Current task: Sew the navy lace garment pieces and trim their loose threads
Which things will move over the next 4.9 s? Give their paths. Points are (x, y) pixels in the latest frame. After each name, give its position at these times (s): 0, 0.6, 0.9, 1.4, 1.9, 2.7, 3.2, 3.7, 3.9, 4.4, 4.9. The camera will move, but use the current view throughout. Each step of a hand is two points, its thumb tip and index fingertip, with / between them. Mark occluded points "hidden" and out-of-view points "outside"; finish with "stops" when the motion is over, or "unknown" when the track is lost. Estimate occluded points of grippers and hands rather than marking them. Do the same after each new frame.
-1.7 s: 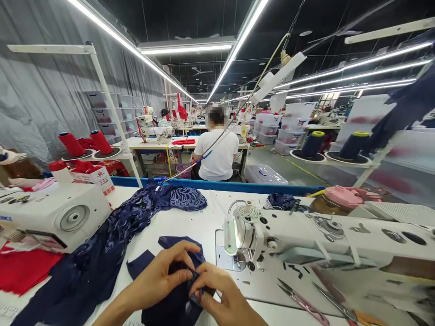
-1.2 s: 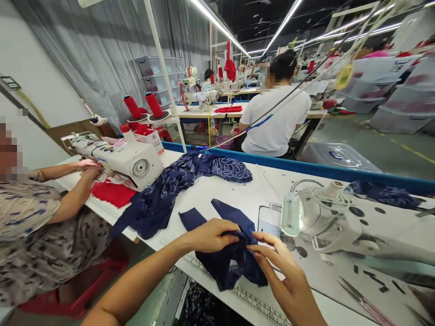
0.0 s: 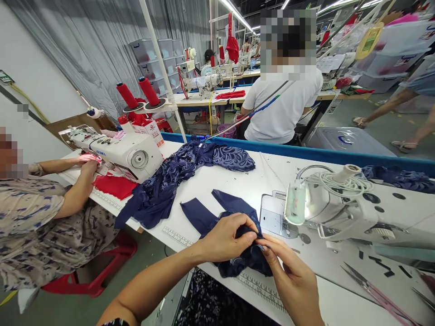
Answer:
navy lace garment piece: (239, 250) (246, 245) (241, 243) (236, 243) (234, 244) (236, 240) (234, 237) (230, 234) (230, 233) (226, 237) (213, 235)
left hand: (254, 233)/(257, 234) (254, 237)/(255, 234) (253, 234)/(254, 231) (248, 230)/(251, 230) (249, 229)/(253, 229) (253, 242)/(253, 238) (242, 230)/(242, 234) (237, 232)/(237, 235) (237, 233)/(239, 236) (220, 221)/(219, 225) (250, 216)/(256, 223)
right hand: (263, 248)/(256, 239) (267, 247)/(259, 239) (266, 250)/(260, 241) (264, 249)/(255, 238) (257, 234)/(257, 239) (256, 236)/(255, 240) (254, 244)/(254, 237) (245, 244)/(246, 239) (243, 245)/(243, 245) (231, 232)/(229, 233) (254, 226)/(254, 239)

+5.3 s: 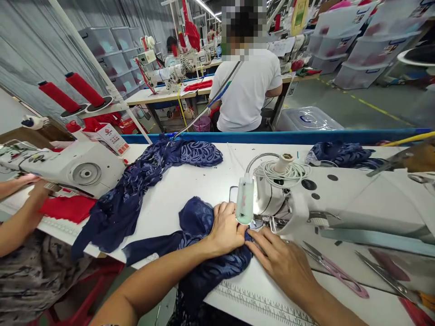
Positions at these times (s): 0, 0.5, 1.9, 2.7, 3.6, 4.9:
navy lace garment piece: (204, 249) (205, 247) (203, 245) (202, 246) (201, 244) (203, 237)
left hand: (244, 224)/(246, 224) (241, 244)/(248, 235) (243, 242)/(246, 234) (243, 242)/(245, 233) (243, 242)/(245, 232) (245, 233)/(247, 229)
right hand: (251, 240)/(249, 235) (250, 247)/(245, 237) (268, 244)/(257, 233) (266, 256)/(250, 247) (264, 256)/(249, 246) unknown

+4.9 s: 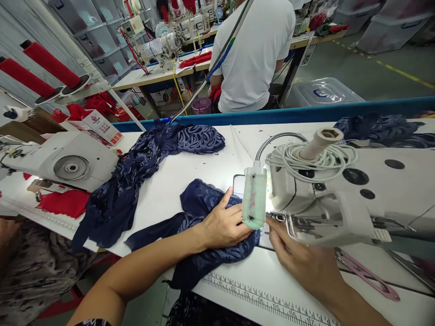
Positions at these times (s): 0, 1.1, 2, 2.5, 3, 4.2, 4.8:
left hand: (251, 228)/(253, 223) (252, 223)/(245, 223) (253, 223)/(249, 221) (252, 221)/(249, 219) (254, 224)/(251, 218) (260, 237)/(250, 230) (254, 223)/(249, 223)

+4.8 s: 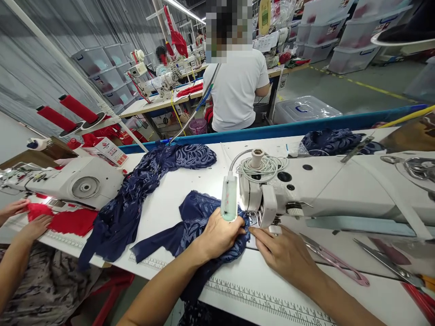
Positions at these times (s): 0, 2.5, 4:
left hand: (243, 226)/(240, 227) (240, 236)/(249, 229) (245, 246)/(241, 242)
right hand: (263, 233)/(252, 232) (307, 268)/(295, 258) (271, 253)/(265, 253)

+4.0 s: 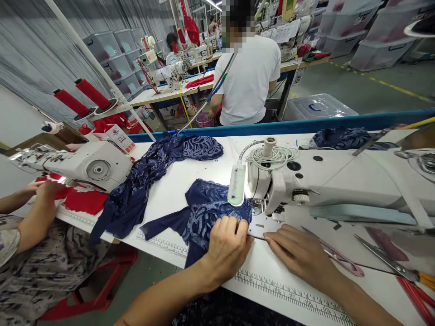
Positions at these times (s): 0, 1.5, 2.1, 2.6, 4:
navy lace garment piece: (207, 222) (204, 214) (200, 215) (199, 217) (209, 224)
left hand: (247, 233)/(243, 229) (241, 211)/(244, 212) (240, 212)/(242, 212) (238, 212)/(243, 208) (246, 224)/(252, 219)
right hand: (272, 240)/(266, 240) (254, 212)/(251, 212) (259, 220)/(256, 230) (246, 224)/(240, 214) (263, 233)/(249, 226)

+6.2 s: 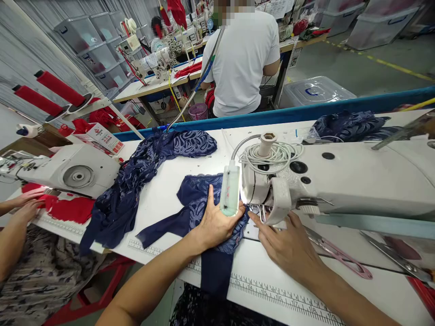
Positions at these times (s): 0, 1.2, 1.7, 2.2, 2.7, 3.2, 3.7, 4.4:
navy lace garment piece: (203, 219) (192, 241) outside (228, 265) (233, 268) (231, 273) (214, 260) (207, 286)
left hand: (236, 216)/(246, 212) (209, 278)/(218, 269) outside (206, 310)/(208, 288) outside/(247, 282) outside/(243, 291) (226, 286)/(232, 263) (232, 285)/(227, 275)
right hand: (264, 225)/(249, 216) (251, 272)/(236, 254) unknown

